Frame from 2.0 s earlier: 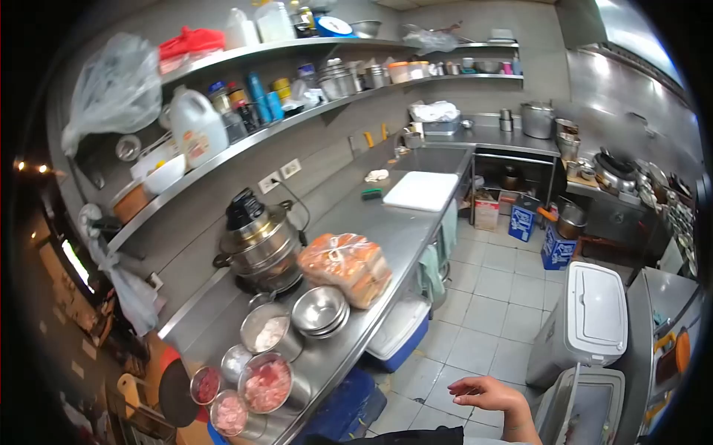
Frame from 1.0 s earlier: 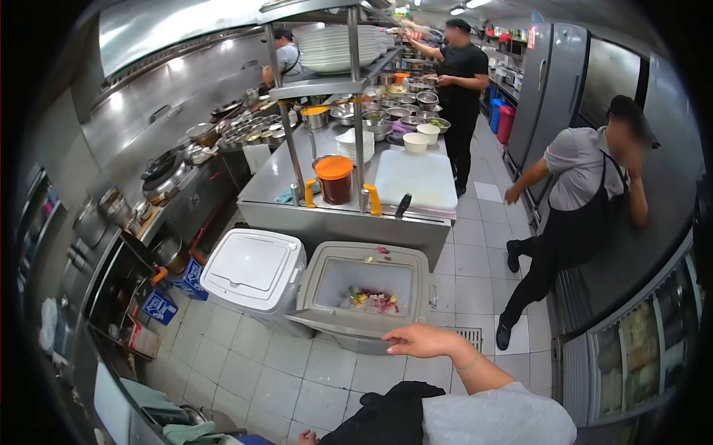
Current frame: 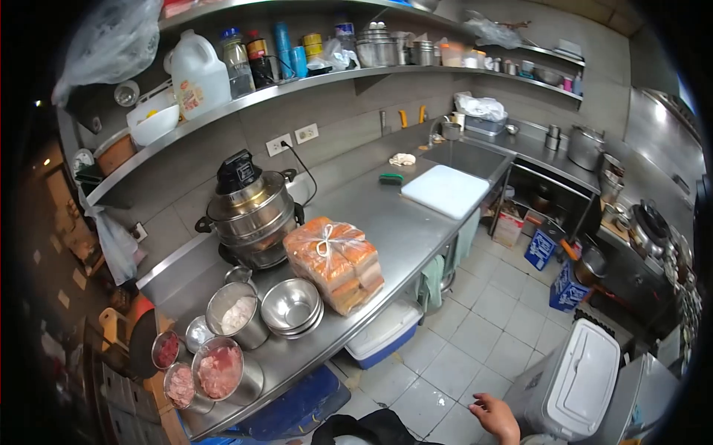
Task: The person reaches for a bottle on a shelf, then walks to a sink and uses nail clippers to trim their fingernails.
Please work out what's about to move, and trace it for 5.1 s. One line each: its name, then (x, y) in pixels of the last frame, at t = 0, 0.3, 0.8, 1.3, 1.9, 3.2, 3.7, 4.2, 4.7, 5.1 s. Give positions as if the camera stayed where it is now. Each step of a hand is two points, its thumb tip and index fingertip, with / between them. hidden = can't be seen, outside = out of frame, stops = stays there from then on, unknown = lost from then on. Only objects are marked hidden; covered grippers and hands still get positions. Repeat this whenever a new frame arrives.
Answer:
metal nail clippers: hidden hidden hidden hidden hidden hidden hidden hidden (225, 44) (257, 401)
right hand: (471, 407)/(477, 397) (447, 342)/(450, 334) (439, 276)/(440, 273) (430, 216)/(419, 222) (260, 116)/(256, 99) (237, 92)/(229, 87) (208, 96)/(209, 92) (225, 86)/(225, 85) (228, 45)/(230, 43) (242, 384)/(236, 380)

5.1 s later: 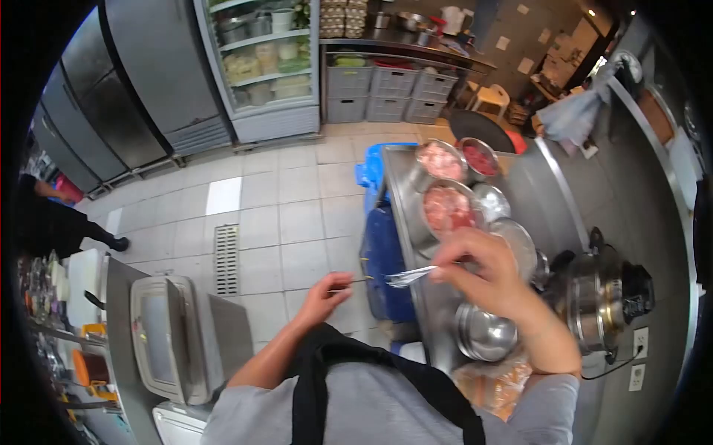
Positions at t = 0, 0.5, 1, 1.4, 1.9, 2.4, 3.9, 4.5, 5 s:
metal nail clippers: (410, 276) (272, 174) (300, 93) (339, 62) (420, 52) (464, 53) (590, 146) (614, 174) (620, 193)
left hand: (344, 290)/(346, 277) (267, 175)/(274, 169) (300, 93)/(298, 92) (333, 66)/(334, 66) (417, 49)/(420, 49) (464, 52)/(466, 52) (592, 130)/(594, 130) (614, 162)/(618, 161) (620, 168)/(622, 169)
right hand: (438, 268)/(445, 262) (279, 176)/(277, 182) (304, 96)/(308, 97) (349, 61)/(351, 61) (419, 55)/(415, 56) (468, 56)/(465, 57) (590, 145)/(592, 150) (613, 172)/(614, 174) (620, 191)/(620, 195)

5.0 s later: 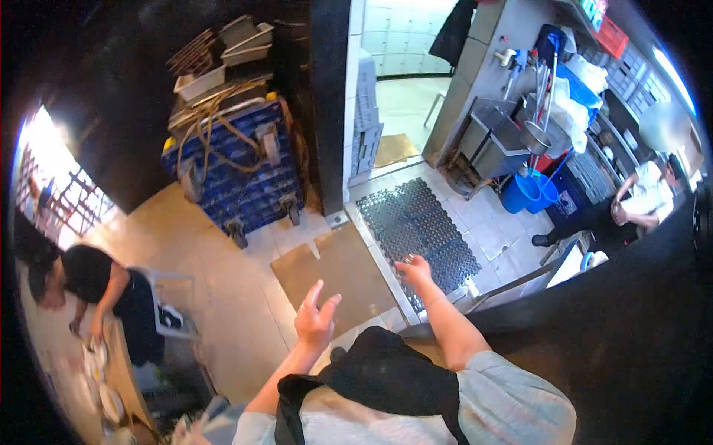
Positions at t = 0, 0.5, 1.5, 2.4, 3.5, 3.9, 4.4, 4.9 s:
metal nail clippers: (405, 261) (469, 191) (527, 117) (527, 101) (532, 107) stops
left hand: (329, 304)/(337, 295) (355, 183)/(360, 160) (502, 110)/(509, 109) (517, 105)/(520, 106) stops
right hand: (396, 264)/(406, 259) (450, 243)/(460, 245) (531, 116)/(532, 120) (532, 101)/(531, 104) (537, 107)/(536, 110) stops

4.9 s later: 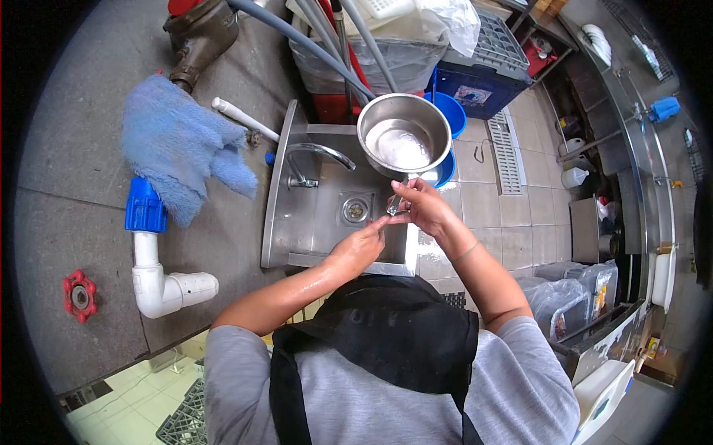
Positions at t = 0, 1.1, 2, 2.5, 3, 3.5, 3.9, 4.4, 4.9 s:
right hand: (395, 182)/(406, 186) (376, 193)/(395, 188) (392, 186)/(400, 191) (390, 187)/(400, 191) (387, 186)/(397, 190) stops

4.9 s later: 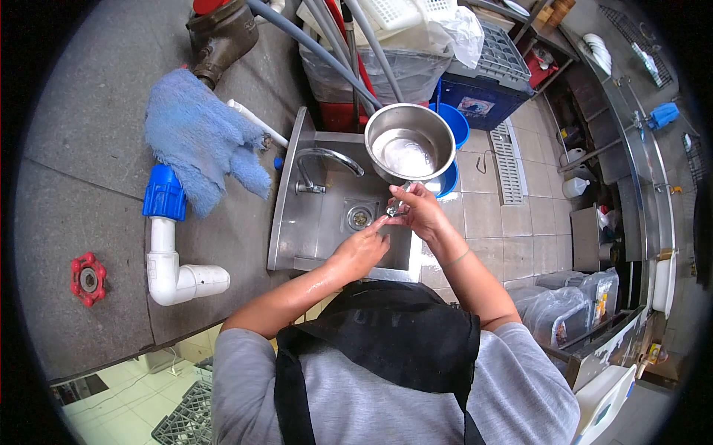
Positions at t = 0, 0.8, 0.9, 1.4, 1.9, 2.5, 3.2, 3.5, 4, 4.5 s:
metal nail clippers: (397, 206) (392, 208) (387, 211) (363, 232) (375, 225) (399, 205) (422, 220) stops
left hand: (377, 251)/(385, 237) (374, 259)/(373, 257) (372, 263)/(367, 264) (351, 283)/(341, 274) (369, 293)/(361, 292) (377, 261)/(377, 239) (402, 264)/(406, 247) (405, 266)/(410, 252) stops
right hand: (393, 187)/(405, 192) (388, 191)/(394, 191) (377, 197)/(384, 193) (351, 223)/(355, 227) (360, 217)/(361, 220) (403, 190)/(401, 184) (435, 209)/(436, 204) (436, 212)/(437, 207) (433, 212)/(435, 207) (428, 210)/(433, 209)

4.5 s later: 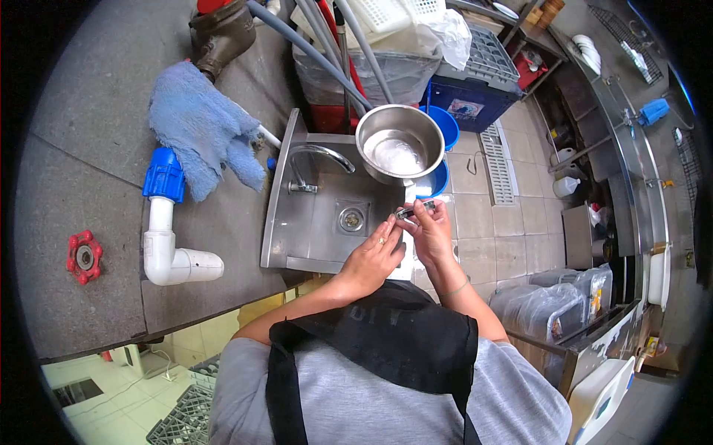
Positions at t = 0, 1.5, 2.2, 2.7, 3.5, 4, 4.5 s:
metal nail clippers: (408, 211) (404, 205) (399, 206) (396, 205) (395, 199) stops
left hand: (393, 257)/(397, 244) (374, 246)/(383, 230) (369, 245)/(381, 230) (366, 245)/(377, 229) (373, 241)/(377, 227) stops
right hand: (417, 201)/(423, 200) (401, 189)/(413, 191) (394, 192)/(411, 192) (392, 187)/(406, 193) (399, 183)/(407, 186) (396, 180)/(405, 185) (391, 180)/(403, 184)

